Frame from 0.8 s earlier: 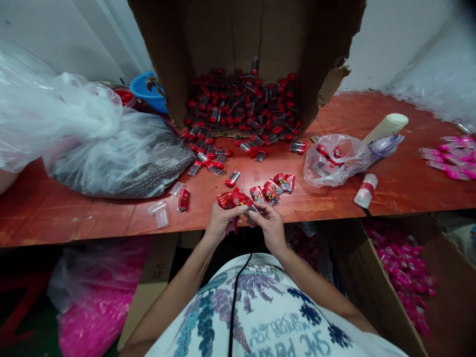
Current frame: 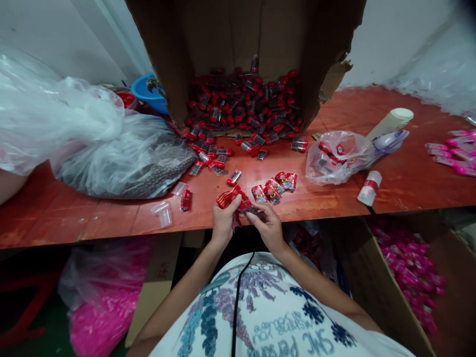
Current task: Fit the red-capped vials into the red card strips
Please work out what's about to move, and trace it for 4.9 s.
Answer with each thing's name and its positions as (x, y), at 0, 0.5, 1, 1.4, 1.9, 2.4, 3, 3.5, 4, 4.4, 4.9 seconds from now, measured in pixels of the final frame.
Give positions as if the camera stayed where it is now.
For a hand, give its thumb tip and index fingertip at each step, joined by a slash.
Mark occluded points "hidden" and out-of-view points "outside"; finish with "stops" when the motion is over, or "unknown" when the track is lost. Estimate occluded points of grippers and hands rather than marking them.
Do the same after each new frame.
stack of red card sleeves: (227, 199) (231, 200) (231, 200) (229, 201) (230, 203) (236, 205) (238, 211) (218, 209) (207, 211) (213, 209) (216, 205)
red-capped vial: (250, 207) (258, 211) (258, 210) (252, 206) (250, 205) (250, 205) (286, 187) hidden hidden hidden hidden
red-capped vial: (234, 178) (234, 178) (234, 178) (234, 178) (234, 178) (234, 178) (234, 178) (234, 178) (231, 186) (230, 201) (237, 202)
left hand: (241, 197)/(240, 199) (252, 206)/(243, 206) (250, 205)/(244, 204) (248, 205)/(242, 203) (247, 207)/(242, 206) (253, 211)/(247, 207) (246, 204)/(242, 192) (230, 204)/(226, 201) (211, 200)/(209, 202) (218, 196)/(217, 197) (227, 198)/(223, 198)
right hand: (251, 215)/(251, 204) (250, 217)/(255, 206) (250, 216)/(257, 205) (252, 215)/(256, 204) (254, 216)/(255, 198) (252, 217)/(252, 201) (282, 190)/(285, 179) (239, 205)/(230, 195) (231, 188)/(230, 187) (233, 202)/(229, 197) (239, 203)/(238, 198)

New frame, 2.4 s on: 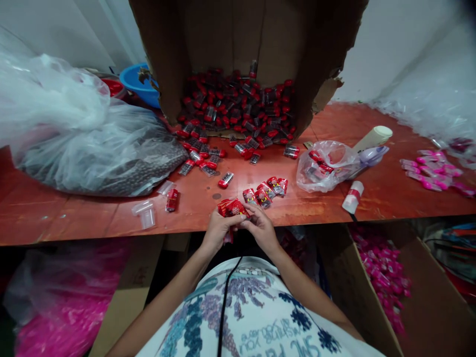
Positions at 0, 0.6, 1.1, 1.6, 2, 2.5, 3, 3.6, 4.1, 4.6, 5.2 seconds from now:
stack of red card sleeves: (227, 208) (229, 215) (208, 212) (196, 213) (202, 211) (206, 208) (206, 205) (211, 201) (213, 201) (216, 205) (215, 201)
red-capped vial: (242, 209) (278, 192) hidden hidden hidden hidden hidden hidden hidden hidden hidden
red-capped vial: (225, 179) (225, 179) (225, 179) (222, 188) (221, 203) (228, 205) (230, 209) (234, 208) (242, 211) (239, 207) (236, 210)
left hand: (245, 215)/(238, 211) (237, 208)/(233, 195) (220, 207)/(217, 203) (200, 202)/(198, 204) (208, 199)/(207, 199) (218, 201)/(214, 201) (224, 207)/(219, 198) (230, 212)/(225, 205) (231, 206)/(224, 205) (237, 211)/(233, 206) (234, 206)/(228, 207)
right hand: (243, 221)/(243, 205) (273, 195)/(277, 185) (229, 208)/(221, 197) (222, 191)/(221, 189) (224, 205)/(220, 200) (231, 207)/(229, 201) (229, 212)/(228, 205) (231, 217)/(233, 202) (236, 216)/(238, 204) (236, 215)/(240, 204) (236, 220)/(236, 200)

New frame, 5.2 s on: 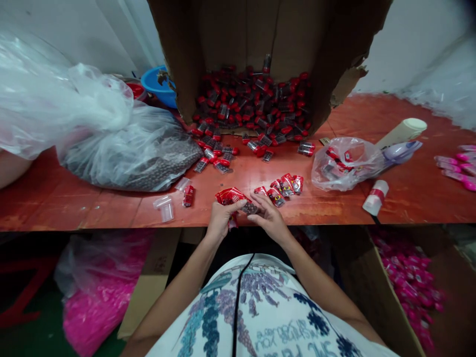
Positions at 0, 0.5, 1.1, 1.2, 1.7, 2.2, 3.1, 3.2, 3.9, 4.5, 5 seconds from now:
stack of red card sleeves: (229, 197) (235, 201) (228, 203) (223, 202) (209, 201) (199, 201) (202, 205) (203, 204) (207, 200) (211, 196) (214, 195)
red-capped vial: (249, 206) (254, 208) (246, 208) (241, 205) (225, 195) hidden hidden hidden hidden hidden hidden
red-capped vial: hidden hidden hidden hidden hidden hidden (229, 196) (229, 193) (233, 203) (239, 203) (240, 204)
left hand: (248, 203)/(242, 203) (253, 204)/(248, 207) (236, 199)/(234, 192) (232, 197)/(232, 192) (221, 198)/(219, 194) (209, 197)/(203, 195) (208, 195)/(206, 195) unknown
right hand: (250, 217)/(250, 197) (250, 215)/(252, 205) (243, 211)/(242, 204) (235, 210)/(234, 202) (220, 201)/(218, 193) (217, 183)/(209, 179) (233, 202)/(227, 191) (236, 202)/(233, 190) (239, 208)/(238, 197) (242, 209)/(241, 198) (246, 207)/(246, 198)

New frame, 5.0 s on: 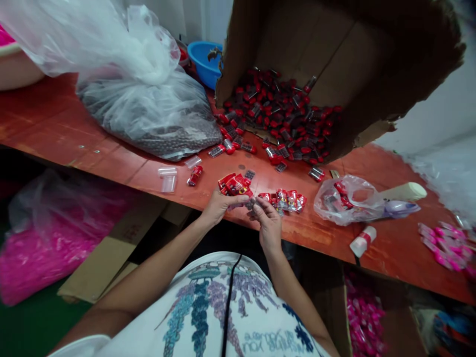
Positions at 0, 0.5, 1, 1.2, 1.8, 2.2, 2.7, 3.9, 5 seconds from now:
stack of red card sleeves: (231, 184) (235, 187) (237, 187) (239, 188) (241, 188) (243, 189) (242, 190) (243, 192) (242, 197)
red-capped vial: (250, 202) (252, 204) (252, 204) (255, 204) (258, 205) (261, 204) (261, 206) stops
left hand: (249, 199)/(246, 190) (250, 199)/(246, 192) (253, 199)/(247, 194) (255, 200)/(248, 194) (259, 202)/(251, 195) (258, 201)/(252, 195) (258, 202)/(252, 197) (259, 202)/(252, 201) (258, 209)/(250, 192)

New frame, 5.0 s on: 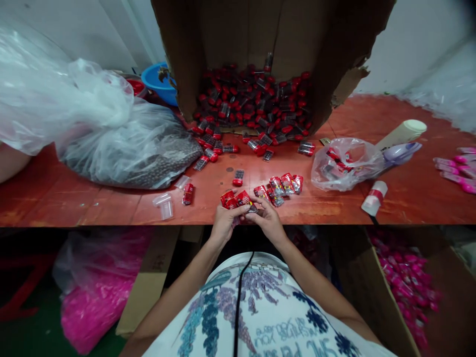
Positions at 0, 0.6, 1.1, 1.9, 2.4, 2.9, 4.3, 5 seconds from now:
stack of red card sleeves: (231, 200) (233, 205) (209, 204) (213, 204) (214, 200) (217, 198) (223, 195) (226, 201)
red-capped vial: (249, 204) (263, 199) hidden hidden hidden hidden hidden hidden
red-capped vial: (238, 178) (238, 178) (238, 178) (233, 200) (234, 204) (241, 207) (242, 201) (246, 202)
left hand: (249, 207)/(239, 192) (241, 199)/(238, 192) (222, 198)/(218, 199) (221, 193)/(219, 194) (227, 195)/(223, 195) (235, 204)/(226, 188) (241, 201)/(236, 198) (244, 206)/(241, 201)
right hand: (247, 215)/(249, 198) (259, 202)/(259, 195) (236, 194)/(228, 186) (236, 209)/(235, 198) (238, 212)/(235, 201) (243, 211)/(240, 204) (249, 206)/(249, 199) (248, 209)/(246, 197)

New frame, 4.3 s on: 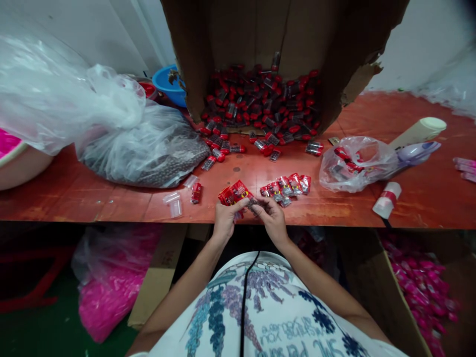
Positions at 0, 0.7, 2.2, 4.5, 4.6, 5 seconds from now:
stack of red card sleeves: (231, 194) (234, 200) hidden (227, 210) (227, 210) (228, 203)
bunch of sleeved vials: (286, 187) (286, 187) (344, 248) hidden hidden hidden
red-capped vial: hidden hidden hidden hidden (248, 209) (258, 195)
right hand: (256, 206)/(257, 199) (255, 209)/(253, 196) (363, 251)/(366, 240) unknown

